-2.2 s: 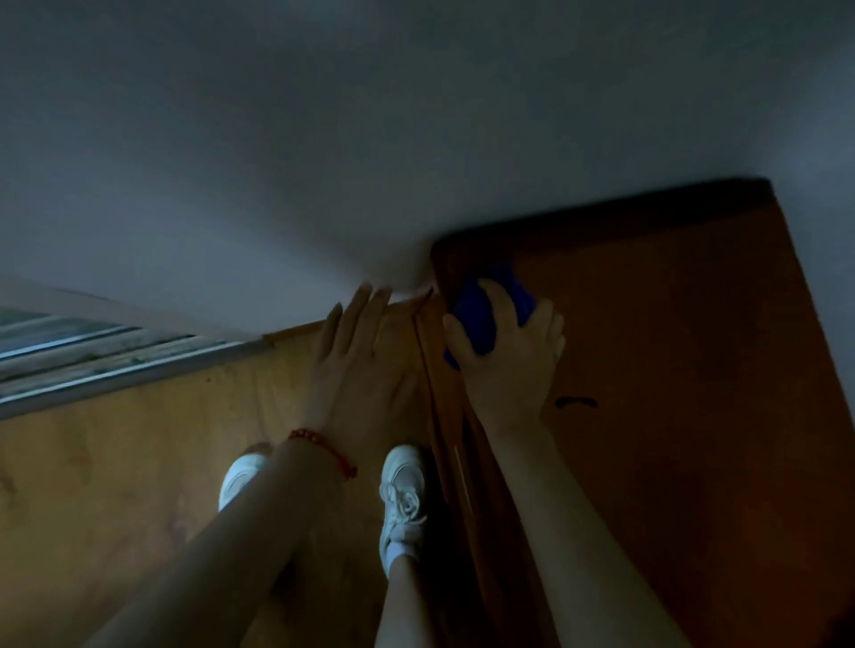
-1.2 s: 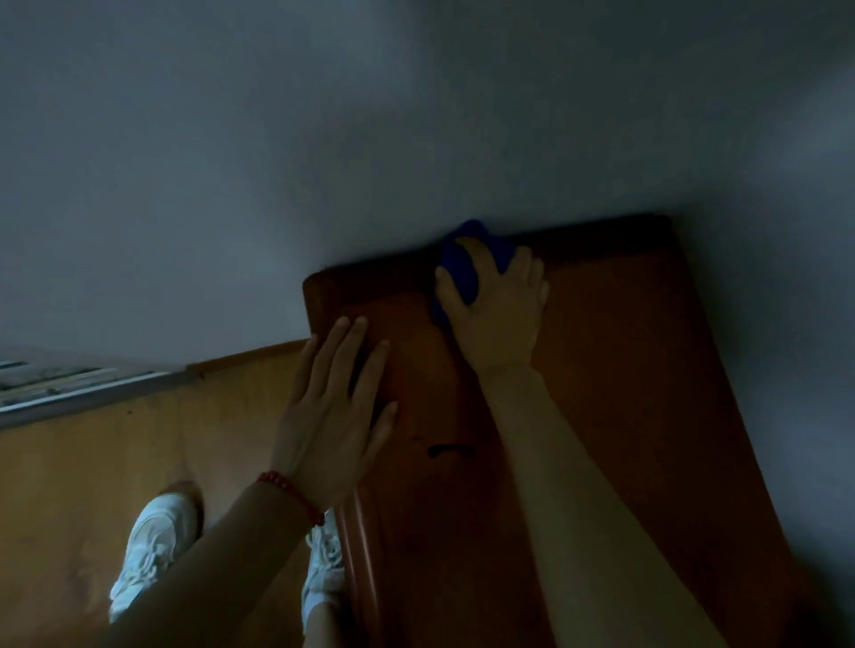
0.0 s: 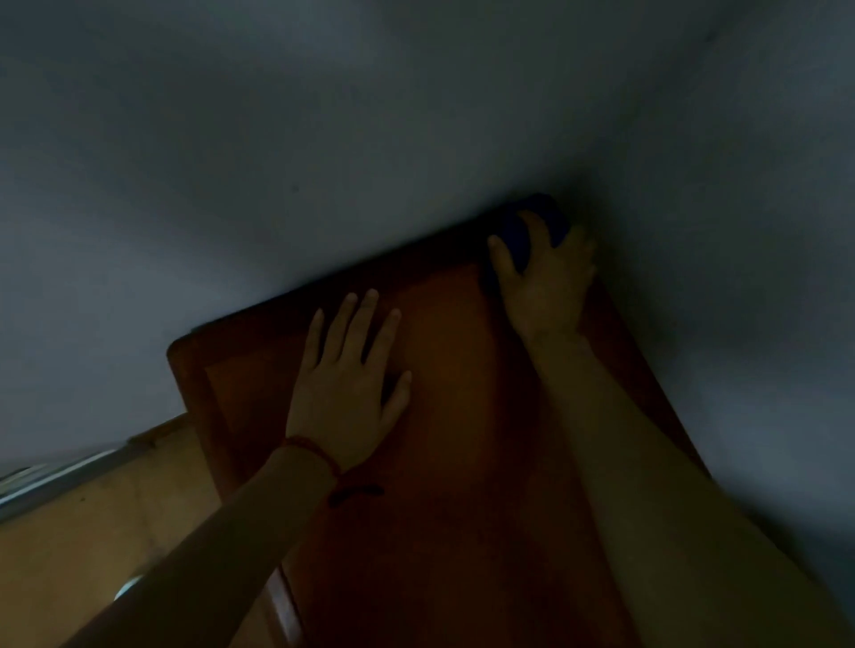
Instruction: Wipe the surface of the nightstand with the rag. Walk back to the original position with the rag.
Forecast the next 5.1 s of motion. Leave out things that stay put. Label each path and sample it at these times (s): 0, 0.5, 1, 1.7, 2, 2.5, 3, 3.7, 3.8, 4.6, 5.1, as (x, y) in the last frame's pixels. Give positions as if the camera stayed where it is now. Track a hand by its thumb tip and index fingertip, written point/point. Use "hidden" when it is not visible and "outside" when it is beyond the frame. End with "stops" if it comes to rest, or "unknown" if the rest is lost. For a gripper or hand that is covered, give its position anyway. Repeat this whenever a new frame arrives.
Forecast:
blue rag: (526, 234) (555, 241) (571, 272) (588, 402) (691, 580) hidden hidden hidden hidden hidden hidden
left hand: (409, 365)/(389, 308) (409, 365)/(386, 311) (459, 409)/(456, 346) (423, 421)/(407, 355) (488, 540)/(430, 410) unknown
right hand: (492, 240)/(522, 212) (528, 236)/(562, 210) (550, 265)/(587, 244) (556, 385)/(597, 356) (623, 569)/(703, 515) unknown

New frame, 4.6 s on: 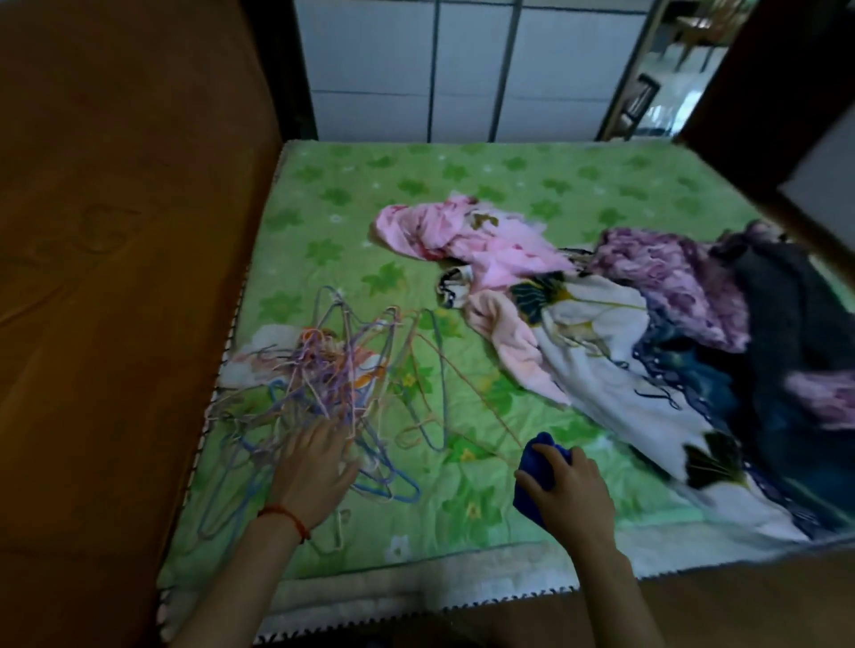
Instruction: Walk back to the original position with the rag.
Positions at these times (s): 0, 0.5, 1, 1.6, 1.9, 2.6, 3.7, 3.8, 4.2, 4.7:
blue rag: (538, 474) (804, 587) outside outside outside outside outside outside outside outside
left hand: (362, 455)/(344, 429) (616, 486)/(581, 466) (820, 523)/(793, 494) outside outside outside outside outside outside outside
right hand: (518, 468)/(534, 441) (786, 565)/(799, 549) outside outside outside outside outside outside outside outside

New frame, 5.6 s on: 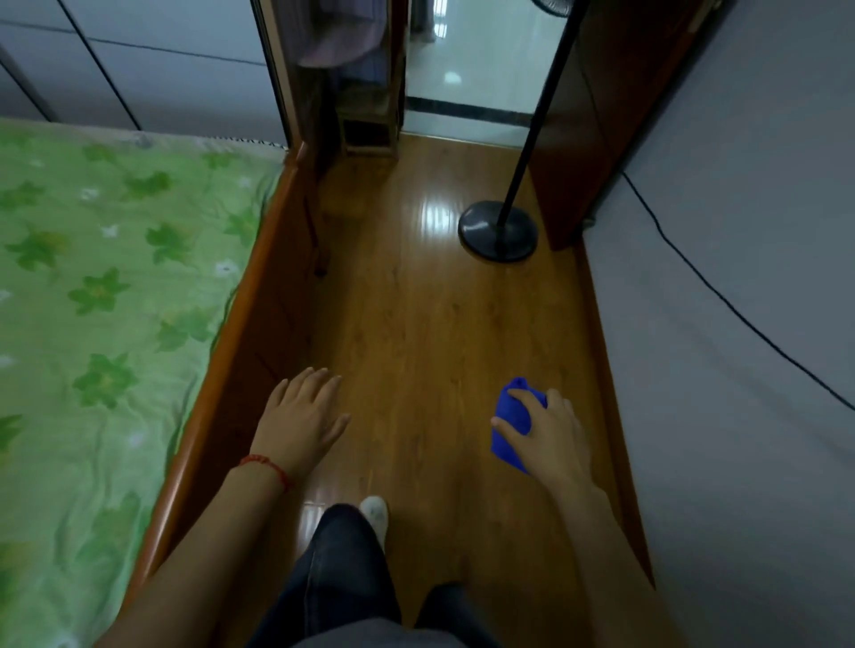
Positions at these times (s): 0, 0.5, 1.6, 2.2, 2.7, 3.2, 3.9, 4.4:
blue rag: (516, 421) (473, 257) (422, 54) (402, 5) outside outside (310, 50) (308, 31)
left hand: (354, 406)/(342, 363) (345, 253)/(334, 231) (332, 52)/(322, 59) (328, 24)/(317, 23) (298, 19)/(284, 12) (288, 27)/(275, 17) (291, 50)/(279, 59) (290, 38)/(281, 54)
right hand: (495, 412)/(514, 382) (457, 249)/(469, 235) (410, 48)/(419, 47) (393, 2)/(395, 1) outside outside (308, 52)/(301, 48) (310, 30)/(304, 28)

